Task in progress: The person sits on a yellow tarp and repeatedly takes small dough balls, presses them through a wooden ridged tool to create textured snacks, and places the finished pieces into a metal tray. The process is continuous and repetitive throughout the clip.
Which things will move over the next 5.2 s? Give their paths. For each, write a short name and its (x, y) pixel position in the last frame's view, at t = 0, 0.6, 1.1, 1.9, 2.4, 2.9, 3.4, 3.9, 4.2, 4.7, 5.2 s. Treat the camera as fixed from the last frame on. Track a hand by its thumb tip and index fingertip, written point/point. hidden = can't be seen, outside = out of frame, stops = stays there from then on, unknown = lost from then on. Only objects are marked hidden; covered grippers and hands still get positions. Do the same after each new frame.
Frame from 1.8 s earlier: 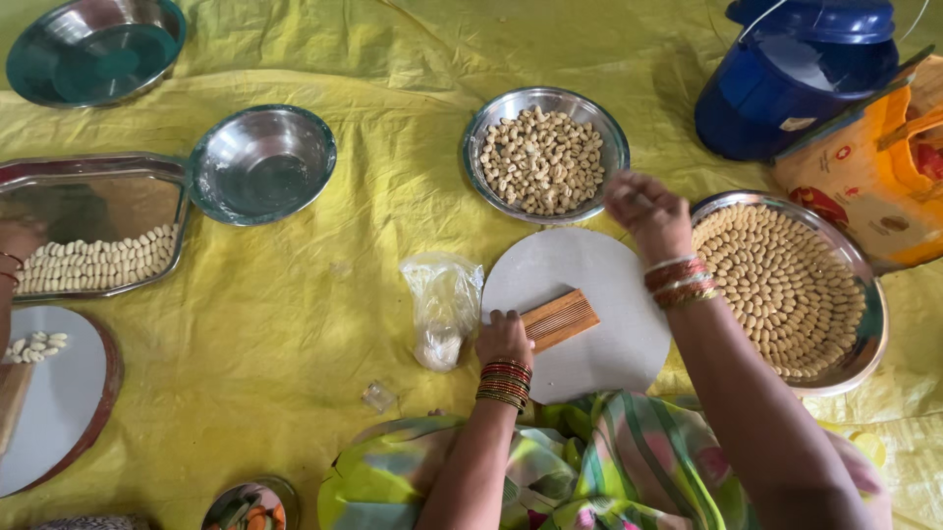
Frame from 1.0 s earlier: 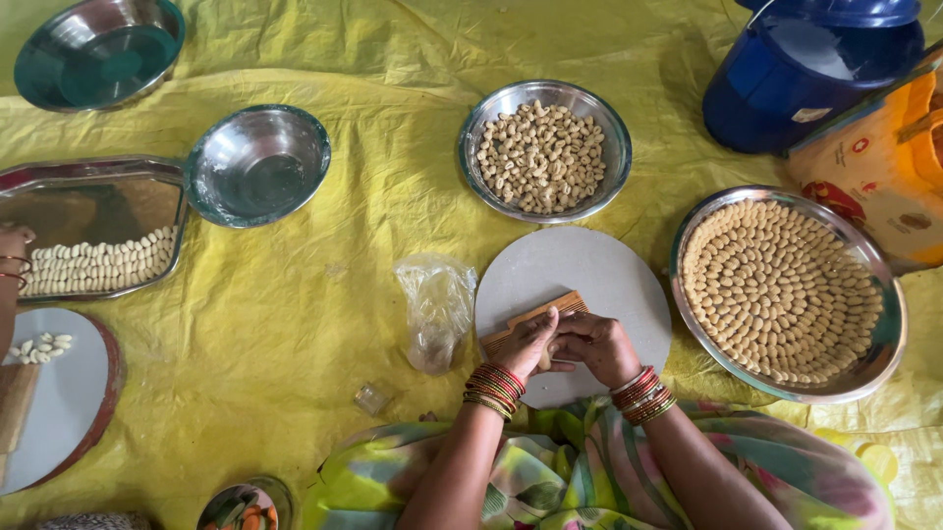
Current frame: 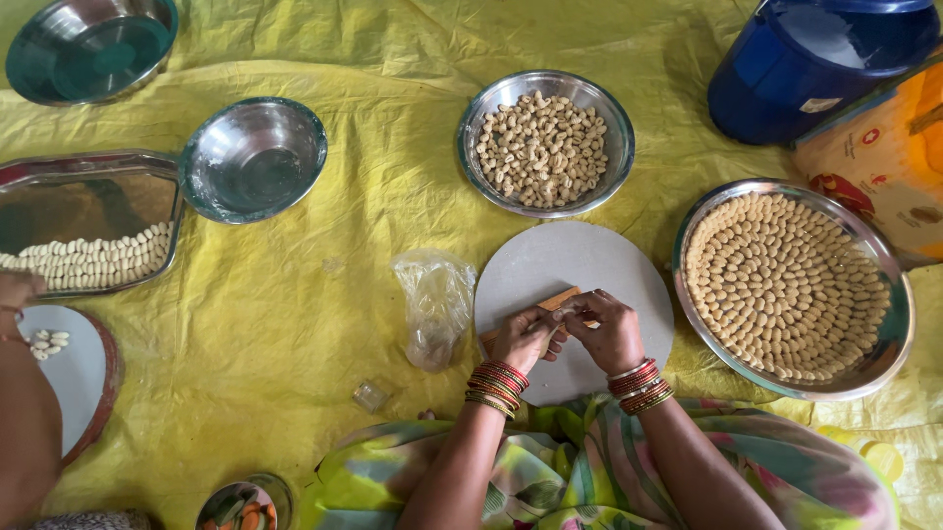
small dough piece: hidden (592, 294) (602, 293) (594, 302) hidden hidden hidden hidden hidden (568, 316) (582, 309)
left hand: (557, 313)/(561, 325) (530, 315)/(544, 304) (546, 305)/(546, 297) (537, 322)/(535, 303) (504, 343)/(504, 327) (507, 346)/(509, 330) (509, 343)/(509, 328) (510, 342)/(511, 333) stops
right hand: (566, 317)/(567, 304) (606, 299)/(597, 290) (606, 291)/(604, 288) (593, 302)/(590, 288) (583, 306)/(579, 300) (577, 306)/(570, 302) (587, 309)/(580, 299) (565, 318)/(568, 309) (554, 324)/(560, 315) (566, 317)/(576, 308) (585, 309)/(592, 301)

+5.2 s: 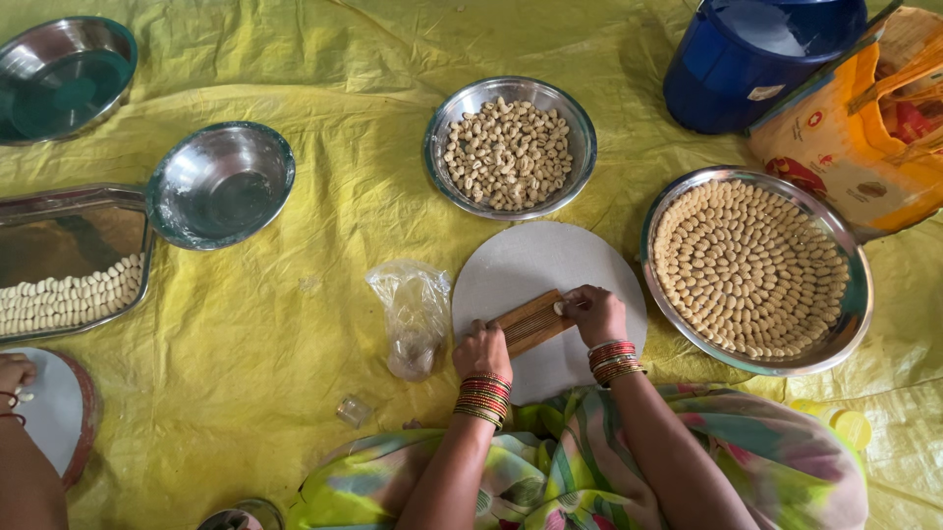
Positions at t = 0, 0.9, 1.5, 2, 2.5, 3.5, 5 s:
lump of dough: hidden hidden hidden hidden (521, 345) (520, 356) (494, 320)
small dough piece: (560, 308) (578, 302) (574, 240) hidden hidden hidden hidden
left hand: (492, 348)/(491, 340) (491, 344)/(490, 338) (490, 335)/(488, 332) (519, 298)/(528, 299) (513, 301)/(531, 304) (530, 333)/(527, 297) (514, 326)/(511, 301)
right hand: (563, 307)/(569, 299) (579, 301)/(571, 299) (606, 243)/(590, 233) (537, 347)/(527, 311) (532, 351)/(522, 327) (571, 287)/(571, 265) (563, 290)/(556, 289)

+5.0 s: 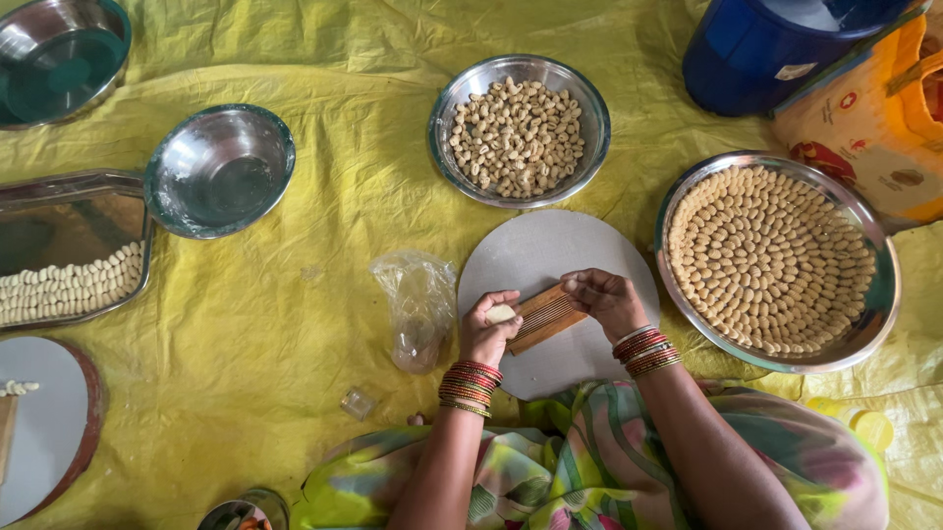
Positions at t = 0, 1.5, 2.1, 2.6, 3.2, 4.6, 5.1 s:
lump of dough: (500, 314) hidden hidden hidden hidden (533, 395) hidden
small dough piece: (570, 284) hidden (593, 298) stops
left hand: (520, 320)/(518, 294) (527, 321)/(525, 280) (476, 317)/(495, 283) (497, 321)/(502, 280) (519, 312)/(496, 285) (537, 349)/(543, 345) (483, 335)/(473, 343)
right hand: (572, 283)/(565, 282) (573, 283)/(585, 273) (515, 354)/(508, 309) (534, 331)/(519, 299) (709, 322)/(688, 306) (542, 383)/(534, 367) (601, 308)/(594, 287)

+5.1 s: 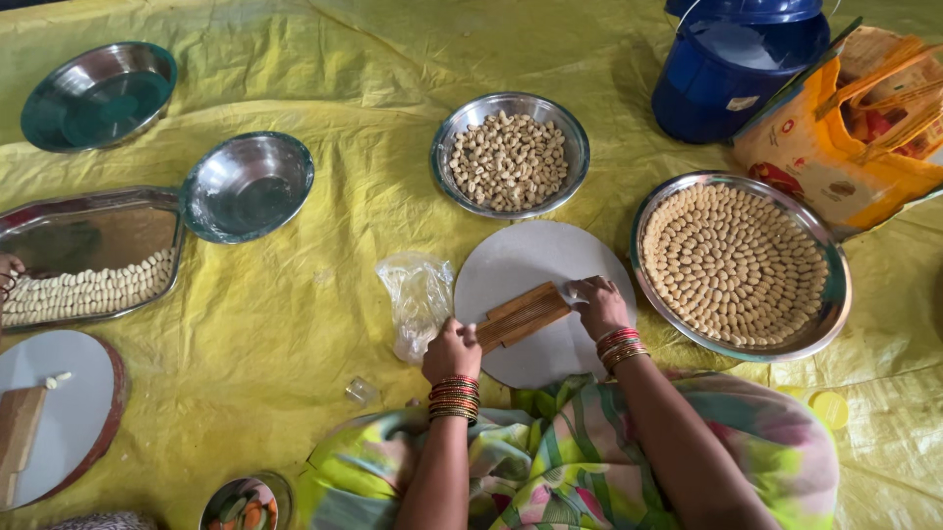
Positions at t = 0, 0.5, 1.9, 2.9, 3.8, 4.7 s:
small dough piece: (572, 293) (566, 292) hidden (525, 314) (540, 308) (545, 308)
left hand: (469, 328)/(461, 337) (495, 359)/(459, 318) (484, 324)/(479, 339) stops
right hand: (576, 306)/(569, 287) (564, 294)/(560, 288) (545, 302)/(543, 299) (527, 315)/(529, 308) (546, 306)/(543, 303) (561, 304)/(551, 303)

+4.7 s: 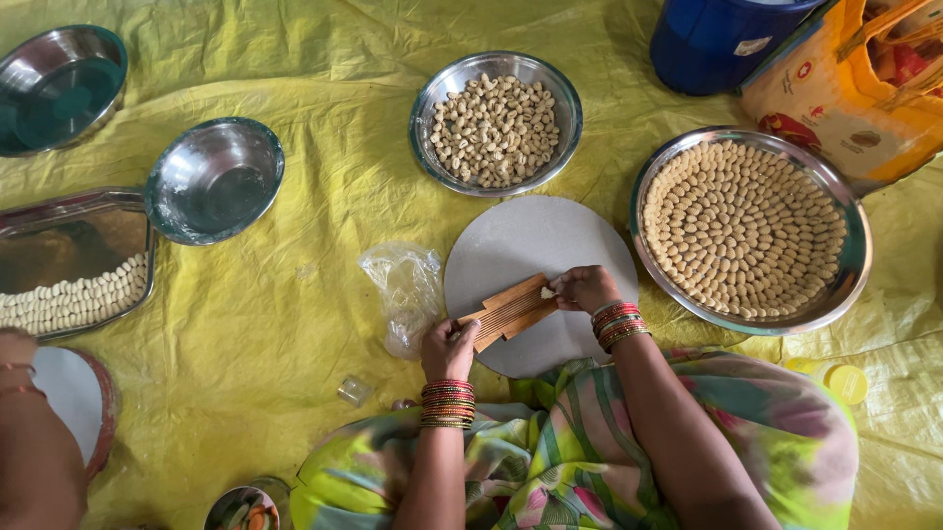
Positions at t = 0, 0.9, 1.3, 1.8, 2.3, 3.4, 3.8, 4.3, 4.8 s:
left hand: (476, 320)/(472, 328) (470, 320)/(453, 324) (464, 328)/(449, 321) (489, 310)/(489, 309) (484, 298)/(502, 292) (488, 299)/(519, 292) (494, 301)/(514, 289) (518, 310)/(505, 276) (513, 314)/(504, 281)
right hand: (565, 286)/(555, 286) (568, 283)/(562, 279) (570, 273)/(562, 274) (567, 263)/(559, 266) (554, 216)/(520, 208) (524, 320)/(507, 309) (527, 319)/(504, 303) (531, 316)/(522, 305) (560, 274)/(558, 266)

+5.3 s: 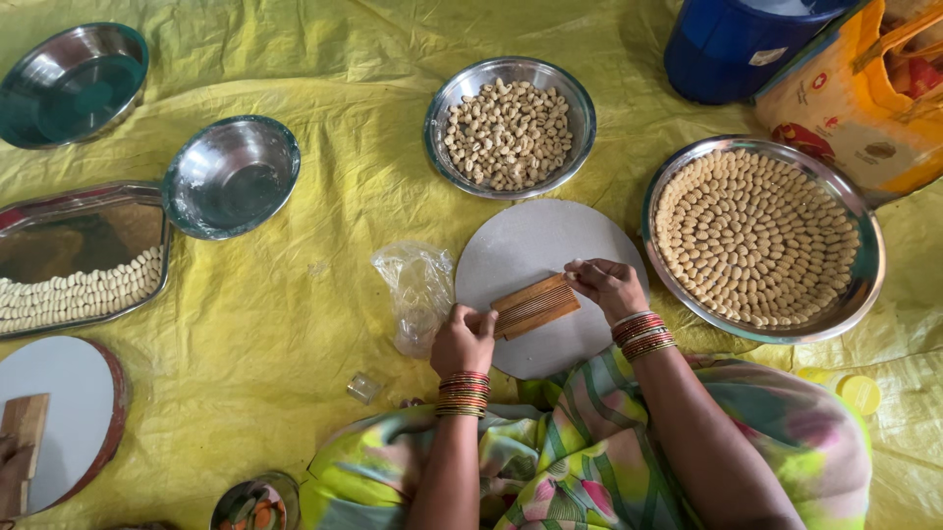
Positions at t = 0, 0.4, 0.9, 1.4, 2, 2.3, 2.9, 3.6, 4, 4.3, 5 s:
left hand: (493, 312)/(475, 318) (496, 352)/(469, 312) (483, 355)/(470, 324) (503, 342)/(473, 313) (490, 308)/(483, 329) stops
right hand: (582, 267)/(574, 270) (584, 261)/(577, 268) (577, 273)/(567, 275) (582, 274)/(564, 265) (577, 267)/(567, 274) (575, 273)/(565, 269) (570, 275)/(564, 272) (578, 269)/(564, 267) (578, 264)/(568, 270) (587, 258)/(583, 278) (566, 282)/(561, 285)

